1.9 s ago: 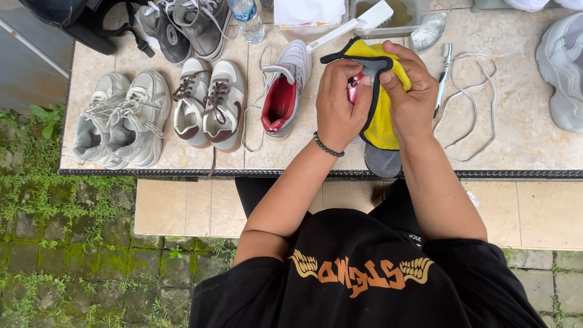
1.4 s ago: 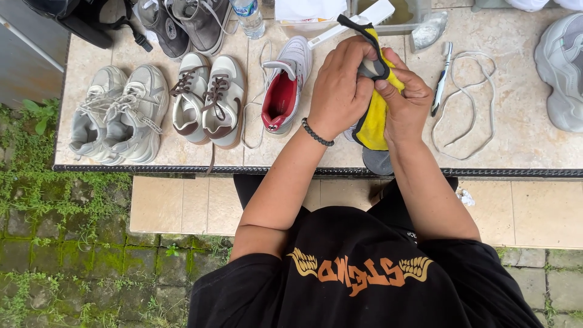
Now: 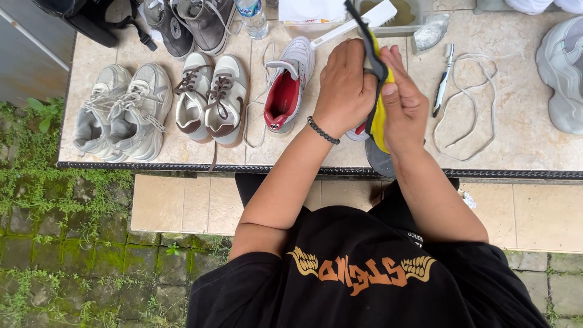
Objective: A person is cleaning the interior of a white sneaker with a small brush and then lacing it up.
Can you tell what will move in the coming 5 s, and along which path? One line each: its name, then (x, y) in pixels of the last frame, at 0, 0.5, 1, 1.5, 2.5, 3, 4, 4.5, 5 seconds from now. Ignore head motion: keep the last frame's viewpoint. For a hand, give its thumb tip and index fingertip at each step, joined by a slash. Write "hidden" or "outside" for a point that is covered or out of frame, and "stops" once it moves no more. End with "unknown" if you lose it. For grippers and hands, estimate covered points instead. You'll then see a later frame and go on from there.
white sneaker with red lining and sole: (363, 100) (367, 97) (373, 96) (371, 94) (373, 97) (368, 94) (370, 90) (370, 95) (365, 97)
yellow and gray cloth: (378, 91) (377, 118) (386, 113) (382, 105) (378, 123) (386, 95) (384, 93) (382, 123) (380, 103)
left hand: (365, 74)/(363, 61) (361, 76)/(367, 48) (370, 79)/(378, 51) (368, 81)/(374, 51) (368, 79)/(374, 50) (367, 78)/(372, 51) (368, 80)/(370, 55) (367, 77)/(370, 48) (360, 79)/(363, 51)
right hand: (386, 85)/(383, 58) (388, 104)/(370, 104) (404, 89)/(389, 81) (396, 102)/(379, 107) (390, 114)/(378, 107) (405, 92)/(391, 76) (400, 89)/(389, 75) (393, 112)/(381, 108) (391, 101)/(379, 91)

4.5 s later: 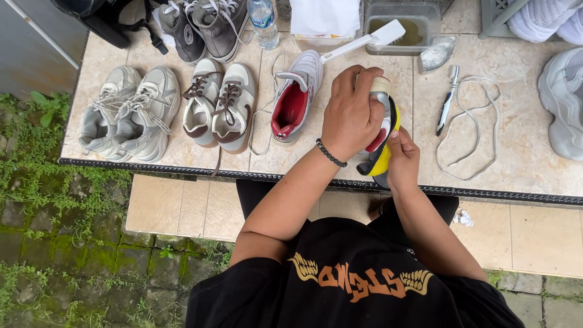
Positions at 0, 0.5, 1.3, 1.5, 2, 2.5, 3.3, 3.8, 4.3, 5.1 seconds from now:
white sneaker with red lining and sole: (377, 116) (372, 118) (373, 121) (372, 121) (374, 117) (366, 115) (363, 114) (367, 116) (375, 119) (381, 119)
yellow and gray cloth: (385, 141) (384, 123) (386, 125) (381, 137) (387, 126) (384, 130) (377, 141) (380, 138) (395, 113) (395, 112)
left hand: (375, 98)/(379, 71) (368, 100)/(372, 74) (368, 104)/(374, 77) (366, 102)/(371, 76) (368, 103)/(373, 76) (358, 106)/(370, 78) (356, 98)/(363, 70) (360, 102)/(366, 75) (371, 106)/(377, 79) (381, 107)/(385, 81)
right hand: (396, 132)/(385, 127) (395, 122)/(384, 111) (399, 119)/(385, 113) (394, 124)/(383, 125) (400, 112)/(389, 112) (391, 115)/(388, 117) (388, 119)/(379, 123) (391, 119)/(381, 122) (415, 102)/(406, 96) (410, 100)/(405, 92)

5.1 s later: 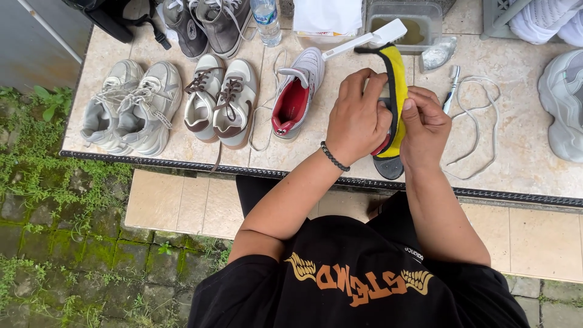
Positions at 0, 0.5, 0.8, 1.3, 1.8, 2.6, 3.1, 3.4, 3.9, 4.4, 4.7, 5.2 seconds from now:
yellow and gray cloth: (395, 109) (395, 116) (392, 117) (400, 128) (396, 118) (395, 131) (400, 122) (400, 134) (403, 119) (398, 138) (413, 95) (396, 132)
right hand: (410, 98)/(406, 90) (407, 109)/(398, 104) (401, 112)/(391, 106) (409, 118)/(397, 121) (404, 121)/(392, 124) (404, 125)/(393, 130) (414, 116)/(403, 115) (407, 136)/(400, 132) (409, 115)/(398, 115) (410, 121)/(400, 118) (420, 116)/(403, 106) (400, 132)/(388, 136)

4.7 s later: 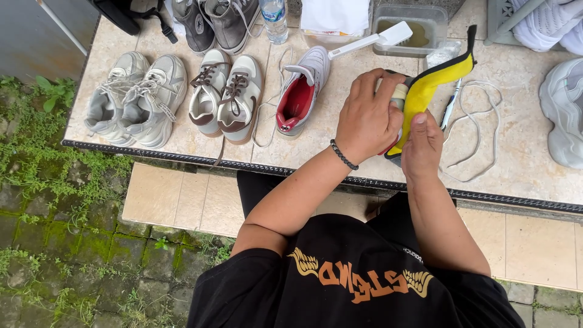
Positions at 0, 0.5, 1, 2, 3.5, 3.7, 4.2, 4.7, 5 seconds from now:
white sneaker with red lining and sole: (393, 117) (390, 115) (395, 116) (382, 114) (382, 118) (381, 118) (376, 113) (374, 113) (382, 116)
yellow and gray cloth: (419, 96) (400, 133) (421, 93) (405, 109) (410, 123) (413, 94) (394, 139) (399, 120) (401, 132)
left hand: (394, 104)/(401, 78) (390, 102)/(396, 76) (395, 107)/(403, 81) (376, 102)/(386, 74) (376, 107)/(386, 80) (377, 108)/(387, 81) (368, 99)/(378, 71) (366, 99)/(374, 71) (375, 104)/(385, 76)
right hand: (426, 117)/(409, 107) (404, 133)/(392, 136) (419, 115)/(407, 101) (398, 129)/(389, 111) (422, 119)/(412, 114) (403, 126)/(399, 138) (403, 133)/(396, 143) (397, 126)/(401, 148) (411, 126)/(407, 144)

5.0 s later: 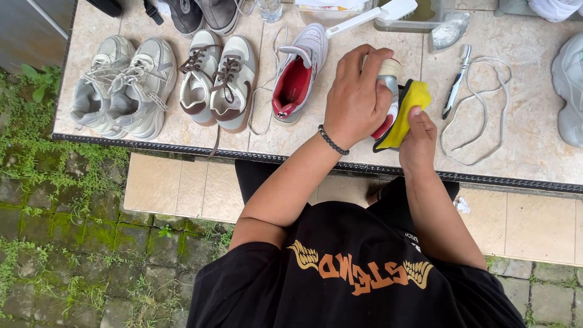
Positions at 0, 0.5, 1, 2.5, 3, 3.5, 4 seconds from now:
white sneaker with red lining and sole: (384, 98) (387, 103) (369, 104) (358, 128) stops
yellow and gray cloth: (404, 114) (407, 96) (392, 117) (404, 94) (396, 96) (398, 101) (399, 104)
left hand: (378, 85)/(389, 53) (381, 96)/(392, 64) (388, 97)/(371, 65) (351, 139)/(336, 118) (351, 128)/(339, 109) (361, 124)/(344, 104) (365, 114)/(346, 101)
right hand: (416, 108)/(411, 128) (408, 100)/(389, 90) (402, 104)/(389, 99) (405, 94)/(396, 95) (407, 93)/(398, 108) (390, 104)/(393, 97) (382, 109)/(383, 102)

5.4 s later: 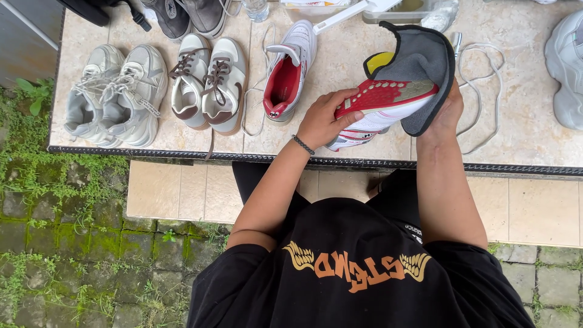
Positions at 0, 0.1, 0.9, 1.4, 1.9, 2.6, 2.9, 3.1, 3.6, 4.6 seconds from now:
white sneaker with red lining and sole: (378, 109) (378, 109) (387, 95) (372, 89) (366, 87) (358, 97) (353, 94) (344, 89) (341, 72) (351, 73)
yellow and gray cloth: (421, 71) (421, 70) (446, 46) (419, 75) (390, 84) (402, 99) (378, 96) (383, 120) (383, 122) (412, 98)
left hand: (363, 112)/(359, 89) (362, 111)/(358, 88) (366, 98)/(370, 94) (348, 91)/(353, 89) (346, 89)/(350, 81) (351, 86)/(352, 76) (339, 77)/(354, 81) (328, 71)/(351, 76) (329, 74)/(327, 51) (342, 72)/(343, 52)
right hand: (450, 69)/(434, 64) (450, 69)/(434, 62) (421, 69)/(420, 50) (445, 65)/(429, 58) (384, 106)/(383, 93) (405, 93)/(407, 84) (375, 121)/(370, 114) (394, 124)/(389, 119) (390, 120)/(399, 132) (406, 108)/(406, 98)

